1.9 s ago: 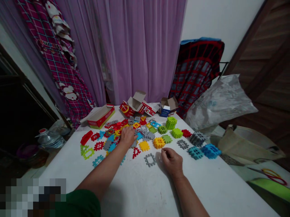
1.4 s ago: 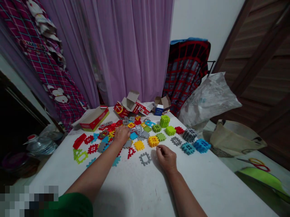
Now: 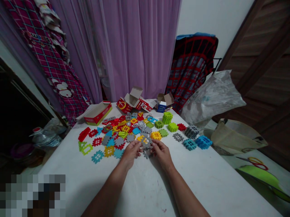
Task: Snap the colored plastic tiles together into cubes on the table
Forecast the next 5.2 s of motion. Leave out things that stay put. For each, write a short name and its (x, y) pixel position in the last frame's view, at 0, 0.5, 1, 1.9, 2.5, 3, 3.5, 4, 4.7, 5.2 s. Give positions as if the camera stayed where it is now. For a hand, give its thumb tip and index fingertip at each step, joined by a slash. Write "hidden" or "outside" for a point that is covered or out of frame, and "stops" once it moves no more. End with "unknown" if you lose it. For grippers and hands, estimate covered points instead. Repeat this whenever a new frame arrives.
gray lattice tile: (146, 143) (148, 151) (146, 143) (168, 144) stops
left hand: (143, 142)/(141, 144) (146, 148)/(145, 149) (147, 146)/(144, 148) (140, 143)/(140, 146) (132, 139)/(133, 142) (120, 141)/(122, 144) (105, 132)/(102, 129) (109, 132)/(106, 129) (103, 128)/(104, 126) (122, 133)/(124, 132)
right hand: (151, 143)/(150, 141) (150, 146)/(148, 142) (150, 149)/(152, 145) (168, 148)/(173, 145) (169, 146)/(173, 145) (170, 145)/(176, 143) (173, 146)/(175, 145) stops

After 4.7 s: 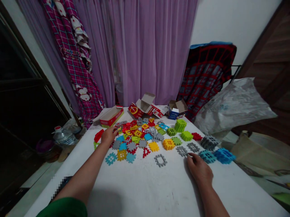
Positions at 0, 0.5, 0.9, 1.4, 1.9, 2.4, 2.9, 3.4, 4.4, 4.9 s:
gray lattice tile: hidden hidden (153, 154) (155, 154) (152, 153) (184, 154) (185, 150) (183, 150) stops
left hand: (117, 131)/(117, 128) (135, 137)/(137, 136) (152, 153)/(153, 152) (138, 146)/(140, 146) stops
right hand: (189, 156)/(189, 154) (189, 156)/(189, 154) (185, 156)/(184, 154) (154, 160)/(158, 151) (155, 159)/(158, 153) (186, 160)/(192, 158) (184, 155)/(190, 153) stops

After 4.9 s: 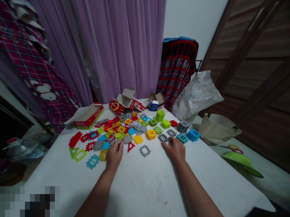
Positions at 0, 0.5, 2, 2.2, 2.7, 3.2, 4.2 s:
left hand: (122, 143)/(123, 143) (122, 144)/(125, 144) (109, 123)/(106, 120) (111, 120)/(108, 120) (122, 115)/(121, 119) (134, 118)/(131, 116) (125, 124)/(123, 121)

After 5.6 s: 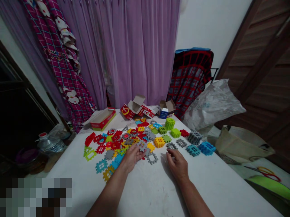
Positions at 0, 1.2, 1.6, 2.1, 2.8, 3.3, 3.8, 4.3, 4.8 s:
gray square grid tile: (143, 148) (150, 155) (152, 155) (174, 146) (172, 147) (172, 147) (172, 147) (173, 146) (201, 137)
left hand: (141, 145)/(140, 145) (149, 149)/(147, 149) (149, 148)/(148, 148) (119, 138)/(119, 135) (116, 138)/(116, 135) stops
right hand: (168, 153)/(167, 151) (156, 161)/(154, 152) (158, 161)/(158, 155) (175, 150)/(179, 151) (173, 151)/(177, 151) (173, 151)/(178, 150) (173, 151)/(178, 151) (175, 150)/(178, 150) (203, 142)/(208, 142)

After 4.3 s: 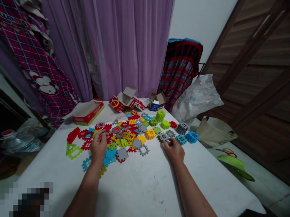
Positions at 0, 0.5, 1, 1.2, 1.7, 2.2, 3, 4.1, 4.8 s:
gray square grid tile: (164, 137) (189, 127) (185, 125) (184, 125) (183, 126) (183, 126) (183, 126) (183, 126) hidden
gray square grid tile: hidden hidden hidden hidden hidden hidden (118, 131) (140, 145) (184, 125)
left hand: (105, 133)/(106, 130) (105, 133)/(105, 130) (106, 134)/(106, 132) (106, 134)/(106, 132) (106, 134)/(106, 132) (100, 135)/(102, 132) (116, 131)/(117, 132) (138, 138)/(137, 142) (128, 132)/(128, 133)
right hand: (164, 141)/(168, 140) (190, 132)/(193, 132) (187, 128)/(189, 127) (186, 128)/(189, 127) (189, 130)/(191, 129) (155, 140)/(154, 139) (152, 143)/(150, 142) (144, 149)/(145, 144) (183, 129)/(186, 130)

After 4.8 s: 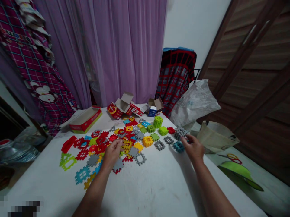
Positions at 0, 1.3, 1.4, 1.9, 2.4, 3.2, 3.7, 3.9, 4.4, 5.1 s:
gray notched tile: (118, 142) (118, 142) (118, 142) (118, 142) (118, 142) (118, 142) (118, 142) (118, 142) (118, 141) (140, 155)
left hand: (124, 140)/(124, 142) (122, 142)/(121, 142) (123, 142)/(121, 142) (122, 142)/(121, 143) (123, 143)/(121, 143) (115, 141)/(115, 141) (110, 146)/(112, 142) (115, 147)/(118, 142) (116, 143)/(117, 143) (132, 153)/(135, 150)
right hand: (180, 136)/(183, 136) (192, 137)/(189, 136) (191, 138)/(187, 137) (186, 136)/(184, 136) (189, 135)/(186, 134) (188, 143)/(184, 140) (156, 149)/(153, 147) (151, 156)/(147, 154) (151, 156)/(146, 155) (146, 153)/(144, 149)

